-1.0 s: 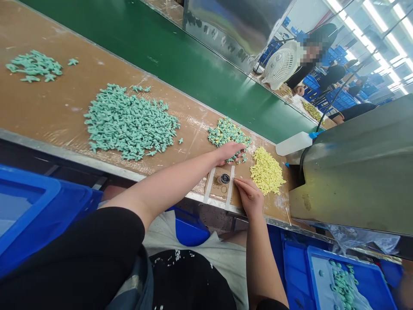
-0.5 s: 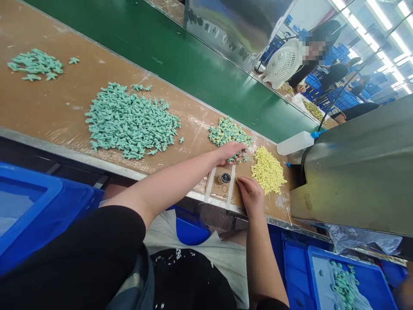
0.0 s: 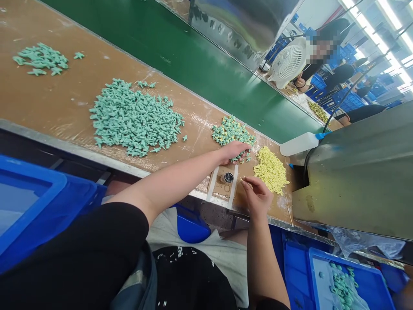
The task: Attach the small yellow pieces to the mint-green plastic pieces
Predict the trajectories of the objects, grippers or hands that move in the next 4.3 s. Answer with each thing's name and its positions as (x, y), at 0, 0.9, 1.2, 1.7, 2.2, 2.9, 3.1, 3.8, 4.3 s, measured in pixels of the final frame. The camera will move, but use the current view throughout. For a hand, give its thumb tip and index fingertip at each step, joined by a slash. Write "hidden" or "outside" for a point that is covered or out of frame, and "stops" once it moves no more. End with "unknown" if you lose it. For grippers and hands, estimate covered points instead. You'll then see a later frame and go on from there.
small yellow piece: hidden (261, 163) (256, 162) (252, 163) (253, 162) (253, 161) (258, 164) (254, 156) hidden
left hand: (253, 147)/(248, 152) (252, 160)/(248, 161) (250, 166)/(248, 165) (248, 167)/(245, 167) (247, 168)/(246, 168) (249, 163)/(245, 165) (250, 163)/(245, 164) (255, 152)/(246, 156) (256, 149)/(245, 153)
right hand: (242, 181)/(243, 180) (262, 163)/(266, 163) (257, 163)/(261, 163) (254, 164)/(254, 164) (253, 163)/(253, 162) (254, 164)/(249, 158) (257, 166)/(253, 159) (253, 166)/(249, 159) (247, 167)/(245, 162)

